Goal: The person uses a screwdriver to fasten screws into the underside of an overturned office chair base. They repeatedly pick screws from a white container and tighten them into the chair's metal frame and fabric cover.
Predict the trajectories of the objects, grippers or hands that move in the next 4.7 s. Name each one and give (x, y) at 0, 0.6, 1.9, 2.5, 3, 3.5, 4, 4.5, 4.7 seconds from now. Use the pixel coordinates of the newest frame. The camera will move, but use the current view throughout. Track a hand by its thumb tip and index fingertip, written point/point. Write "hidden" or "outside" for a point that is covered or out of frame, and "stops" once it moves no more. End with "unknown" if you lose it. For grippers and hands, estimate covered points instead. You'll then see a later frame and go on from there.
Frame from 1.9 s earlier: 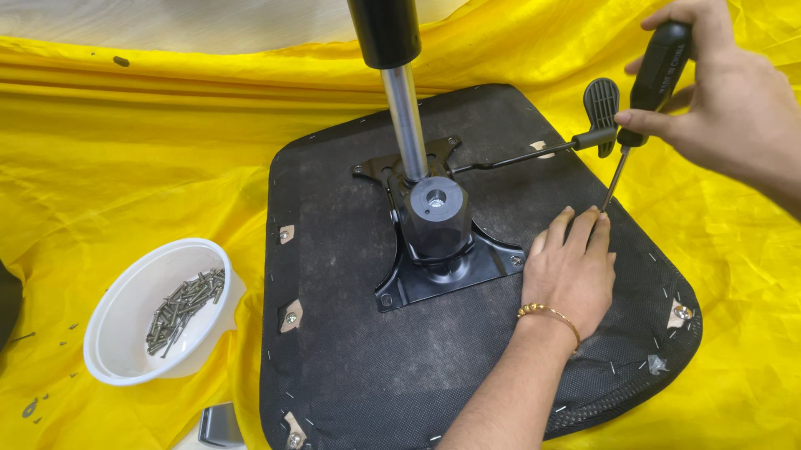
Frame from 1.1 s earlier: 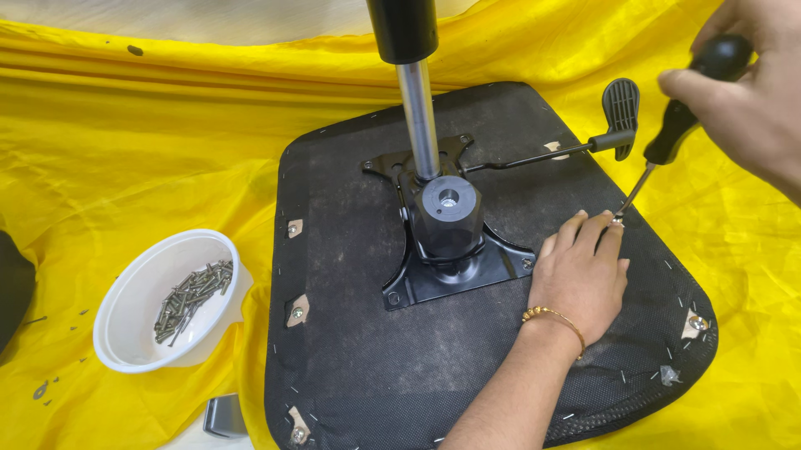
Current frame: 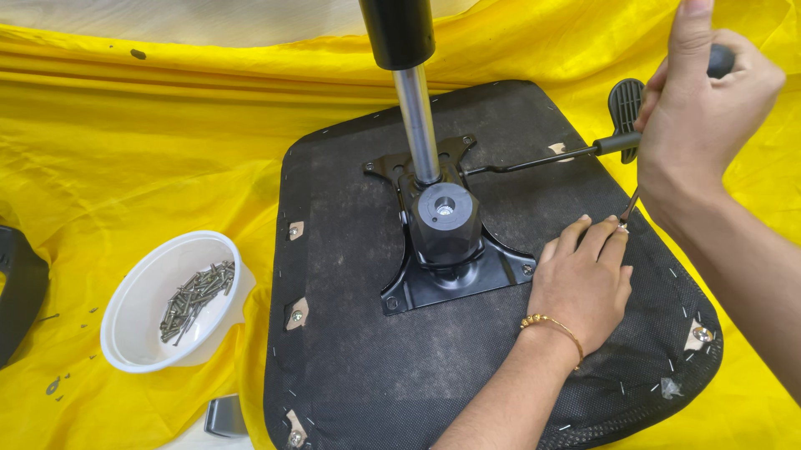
black-handled screwdriver: (663, 140) (641, 143) (610, 142) (630, 138) (627, 132) (666, 131) (689, 145) stops
right hand: (698, 13)/(674, 88) (627, 51)/(636, 115) (595, 42)/(589, 112) (655, 20)/(625, 104) (671, 31)/(623, 98) (719, 17)/(680, 87) (773, 43)/(733, 107) (790, 37)/(740, 107) (782, 36)/(734, 104)

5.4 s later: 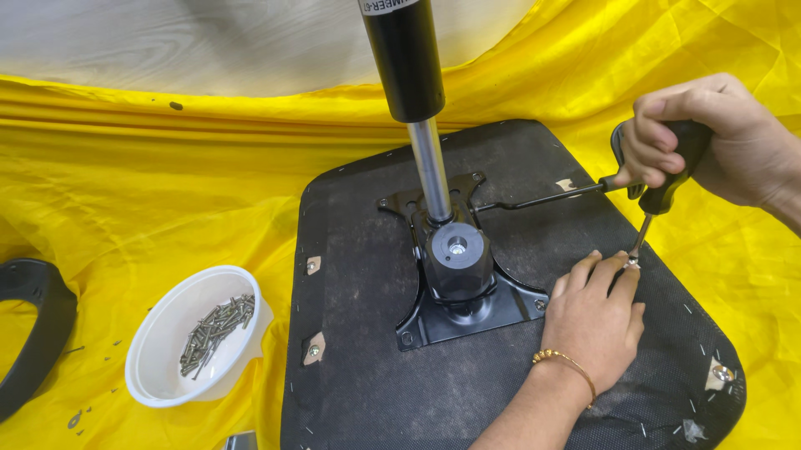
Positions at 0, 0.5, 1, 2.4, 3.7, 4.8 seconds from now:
black-handled screwdriver: (661, 190) (653, 195) (660, 196) (667, 201) (640, 201) (680, 186)
small metal screw: (632, 260) (634, 262) (636, 262) (649, 259) stops
left hand: (642, 310)/(635, 266) (643, 311)/(635, 269) (639, 314)/(636, 276) (635, 310)/(629, 281) (609, 295)/(619, 288) (609, 292)/(618, 289)
right hand: (659, 97)/(671, 144) (640, 112)/(661, 157) (658, 109)/(660, 156) (638, 132)/(682, 166) (596, 127)/(629, 166) (686, 87)/(702, 131)

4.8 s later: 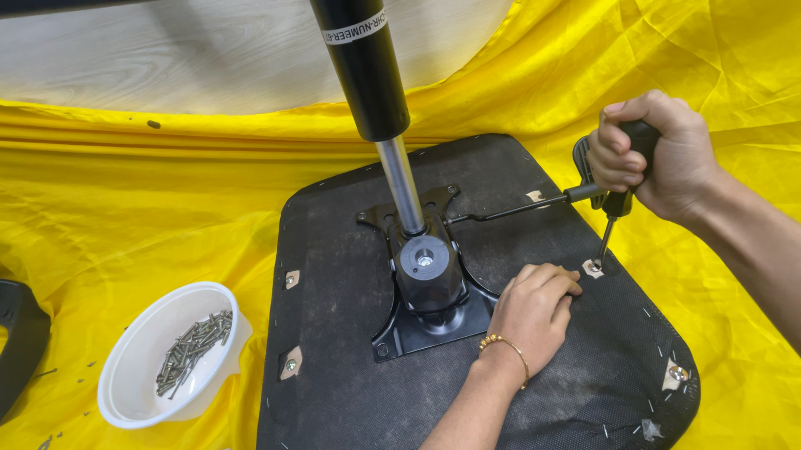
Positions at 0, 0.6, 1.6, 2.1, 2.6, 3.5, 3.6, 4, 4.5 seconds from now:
black-handled screwdriver: (619, 196) (590, 205) (583, 209) (555, 198) (599, 196) (641, 194) (629, 186) (610, 204) (623, 199)
right hand: (618, 105)/(634, 145) (574, 121)/(575, 163) (553, 135)/(560, 173) (533, 154)/(538, 192) (583, 111)/(593, 151) (651, 97)/(630, 139) (653, 92)/(638, 136) (608, 121)/(609, 164) (644, 109)/(625, 144)

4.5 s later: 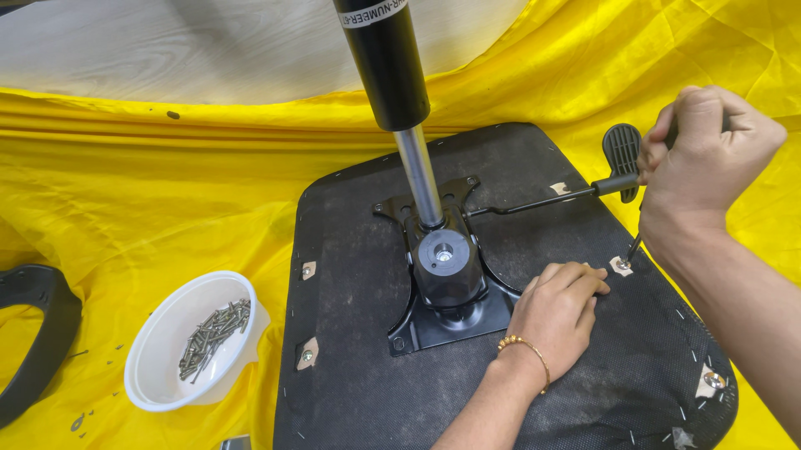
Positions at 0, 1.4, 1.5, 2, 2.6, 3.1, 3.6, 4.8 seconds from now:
black-handled screwdriver: (657, 194) (622, 208) (631, 207) (739, 203) (565, 266) (504, 343) (437, 361) (425, 363)
small metal screw: (623, 265) (618, 264) (621, 263) (621, 262) (631, 269) (644, 279) stops
left hand: (591, 299)/(602, 290) (589, 299)/(599, 291) (589, 299)/(600, 292) (588, 299)/(598, 292) (580, 335)/(585, 321) (548, 408)/(554, 375) (492, 421)/(515, 370) (291, 309)/(300, 301)
right hand: (685, 94)/(662, 133) (636, 111)/(618, 169) (657, 107)/(634, 161) outside (539, 275)/(542, 237) (435, 376)/(420, 328) (383, 378)/(357, 333) (362, 347)/(367, 312)

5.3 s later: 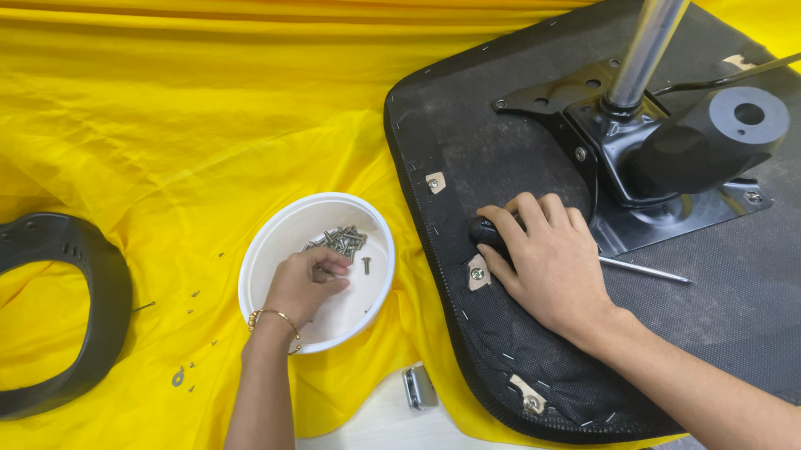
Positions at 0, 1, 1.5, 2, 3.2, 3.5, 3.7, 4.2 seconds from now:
black-handled screwdriver: (578, 254) (600, 271) outside outside outside (797, 26) (788, 25) outside
small metal screw: hidden (406, 190) outside outside (739, 66) (741, 65) (743, 65) (748, 65)
left hand: (345, 282)/(345, 264) (407, 203)/(404, 187) (757, 95)/(753, 50) (779, 53)/(751, 25) (696, 109)/(708, 88) (697, 103)/(709, 83) (698, 104)/(710, 81) (705, 114)/(714, 83)
right hand: (480, 249)/(486, 213) (514, 269)/(510, 222) (788, 135)/outside outside (723, 69)/(722, 47) (713, 74)/(718, 58) (708, 74)/(712, 58) outside

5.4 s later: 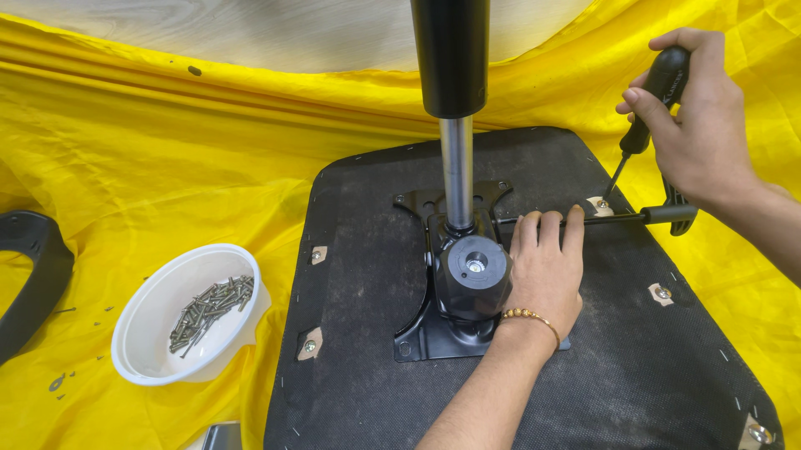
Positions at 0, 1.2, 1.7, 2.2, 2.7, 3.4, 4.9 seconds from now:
black-handled screwdriver: (641, 127) (623, 131) (636, 125) (617, 135) (640, 133) (635, 128) (609, 130)
right hand: (634, 90)/(664, 48) (639, 76)/(637, 50) (653, 73)/(648, 46) (609, 91)/(621, 70) (640, 86)/(653, 56) (642, 100)/(657, 34) (598, 115)/(617, 46)

